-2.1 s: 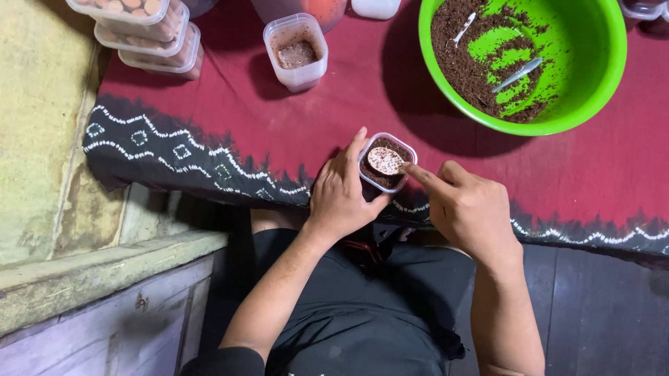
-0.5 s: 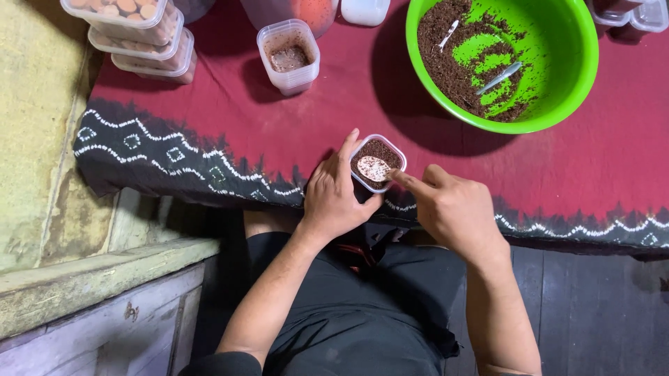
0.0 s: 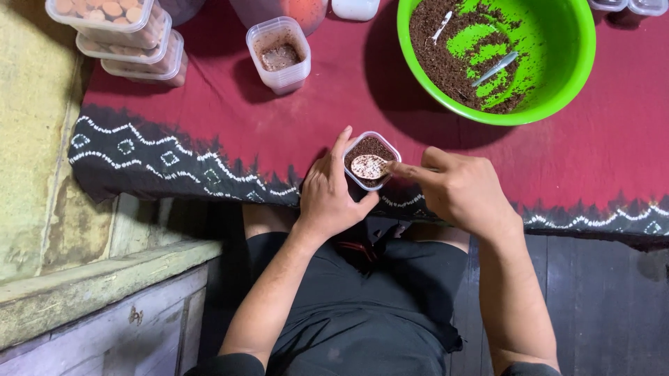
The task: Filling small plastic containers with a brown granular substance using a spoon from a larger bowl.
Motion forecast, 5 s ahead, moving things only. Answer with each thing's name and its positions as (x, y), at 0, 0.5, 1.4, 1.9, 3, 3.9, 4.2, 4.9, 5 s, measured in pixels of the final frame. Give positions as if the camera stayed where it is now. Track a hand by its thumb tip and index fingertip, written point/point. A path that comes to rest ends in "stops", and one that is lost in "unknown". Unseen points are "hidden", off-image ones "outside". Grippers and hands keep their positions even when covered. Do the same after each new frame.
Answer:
right hand: (427, 169)/(398, 171) (425, 159)/(399, 172) (429, 146)/(404, 160) (420, 156)/(415, 166) (414, 165)/(402, 167) (429, 163)/(405, 167) (435, 167)/(408, 165) (416, 170)/(393, 161) (420, 173)/(395, 160)

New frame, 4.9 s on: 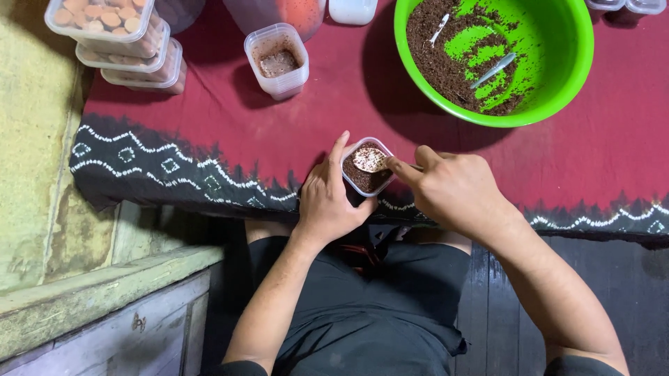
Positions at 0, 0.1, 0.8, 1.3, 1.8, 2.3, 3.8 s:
small clear square container of brown granules: (368, 168) (367, 168) (367, 168) (367, 168) (368, 167) (368, 169) (378, 117)
white plastic spoon: (377, 161) (379, 162) (379, 162) (375, 168) (378, 175) (377, 168) (455, 69)
left hand: (370, 194)/(343, 134) (370, 195)/(343, 134) (369, 195)/(344, 134) (371, 196)/(344, 134) (370, 194)/(344, 133) (368, 197)/(346, 133) (389, 146)/(348, 70)
right hand: (415, 173)/(392, 165) (419, 177)/(394, 164) (430, 182)/(392, 163) (423, 183)/(394, 176) (427, 173)/(404, 181) (424, 153)/(393, 165) (472, 64)/(457, 62)

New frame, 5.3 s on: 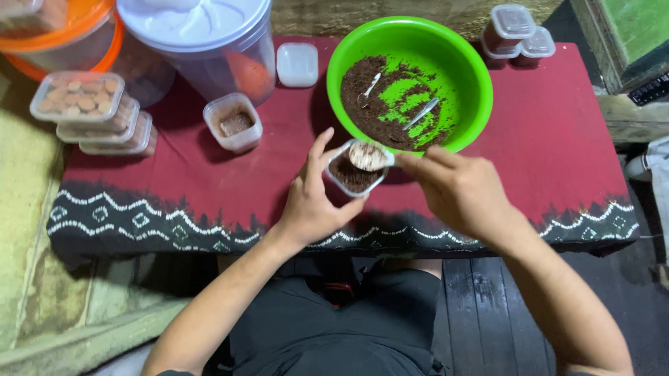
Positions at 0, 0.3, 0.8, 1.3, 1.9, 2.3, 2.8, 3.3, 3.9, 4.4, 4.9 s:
small clear square container of brown granules: (354, 172) (330, 211) stops
white plastic spoon: (379, 158) (344, 211) (348, 217) (340, 208) (336, 215) (341, 213) (344, 212) (341, 215) (337, 211) (338, 210) (346, 210)
left hand: (364, 200)/(330, 130) (341, 239)/(308, 176) (339, 234)/(301, 187) (337, 233)/(300, 190) (345, 231)/(299, 192) (344, 229)/(300, 193) (342, 228)/(302, 194) stops
right hand: (424, 169)/(398, 161) (377, 214)/(360, 212) (381, 223)/(366, 222) (373, 218)/(358, 215) (363, 234)/(350, 222) (366, 232)/(354, 220) (374, 233)/(360, 221) (374, 232)/(357, 224) (372, 230)/(350, 219) (369, 232)/(352, 217) (380, 231)/(361, 218)

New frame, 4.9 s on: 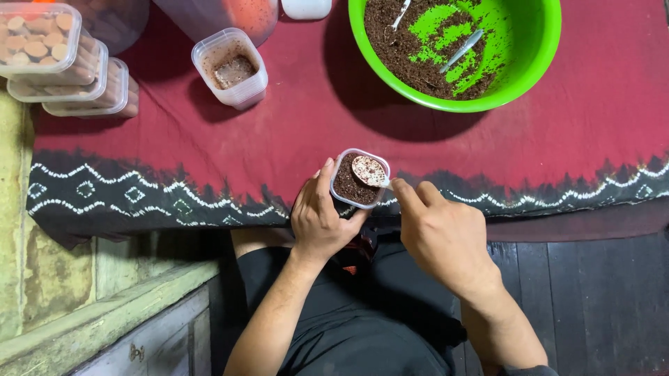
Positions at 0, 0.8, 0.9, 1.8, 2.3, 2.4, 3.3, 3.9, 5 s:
white plastic spoon: (378, 178) (373, 177) (372, 176) (368, 185) (365, 191) (369, 189) (371, 188) (373, 185) (422, 150)
left hand: (376, 197)/(329, 162) (378, 199)/(330, 161) (378, 198)/(330, 160) (374, 201)/(329, 161) (372, 198)/(330, 160) (372, 198)/(330, 161) (370, 200)/(328, 160) (362, 210)/(328, 152) (368, 210)/(325, 154)
right hand: (421, 202)/(397, 187) (413, 201)/(392, 185) (414, 202)/(393, 184) (408, 197)/(389, 188) (409, 198)/(382, 189) (411, 197)/(385, 188) (424, 183)/(393, 185) (421, 167)/(400, 181) (451, 167)/(442, 149)

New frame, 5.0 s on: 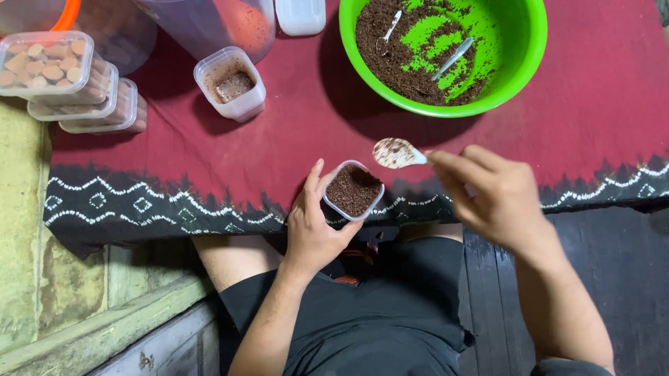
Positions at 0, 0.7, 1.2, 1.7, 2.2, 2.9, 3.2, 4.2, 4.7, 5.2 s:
small clear square container of brown granules: (352, 192) (352, 192) (353, 191) (354, 191) (354, 192) (321, 194) (261, 169) (257, 165) (256, 165) (267, 170)
white plastic spoon: (410, 156) (397, 173) (383, 182) (470, 66) (433, 83) stops
small clear square lid: (300, 14) (300, 14) (300, 14) (300, 14) (300, 14) (300, 14) (300, 14) (302, 9) (295, 24) (279, 69)
small clear square lid: hidden hidden hidden hidden hidden hidden hidden (301, 19) (293, 30) (300, 26)
left hand: (363, 215)/(318, 161) (366, 213)/(321, 159) (367, 214)/(322, 160) (367, 213)/(320, 165) (368, 215)/(324, 162) (339, 221)/(284, 160) (286, 192)/(222, 140) (276, 184)/(219, 148) (275, 186)/(221, 144) (285, 193)/(227, 140)
right hand: (440, 171)/(430, 154) (431, 182)/(412, 177) (419, 196)/(400, 185) (488, 76)/(493, 78) (457, 86)/(456, 87) (462, 93)/(466, 76) (381, 133)/(369, 113) (314, 36)/(315, 31) (294, 44)/(301, 39) (309, 77)/(297, 71)

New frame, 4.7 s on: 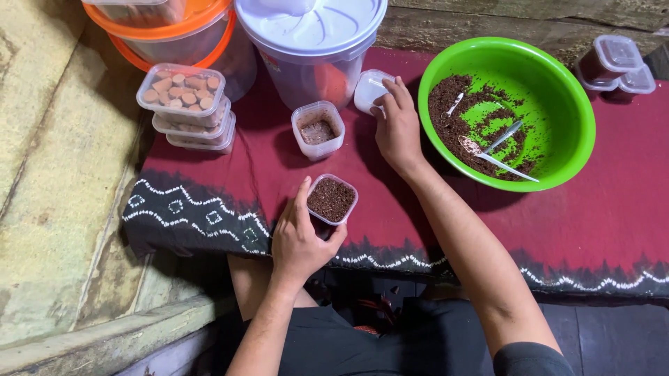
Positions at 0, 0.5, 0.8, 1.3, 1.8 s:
small clear square container of brown granules: (330, 202) (339, 207) (346, 214) (379, 215) (383, 214)
small clear square lid: (376, 91) (368, 126) (380, 188) (384, 210) (386, 211)
left hand: (339, 223)/(308, 178) (347, 230)/(313, 176) (349, 239)/(322, 179) (376, 242)/(352, 169) (383, 240)/(368, 189)
right hand: (370, 106)/(378, 103) (389, 136)/(381, 130) (392, 161)/(380, 159) (380, 182)/(371, 182) (378, 192)/(376, 192)

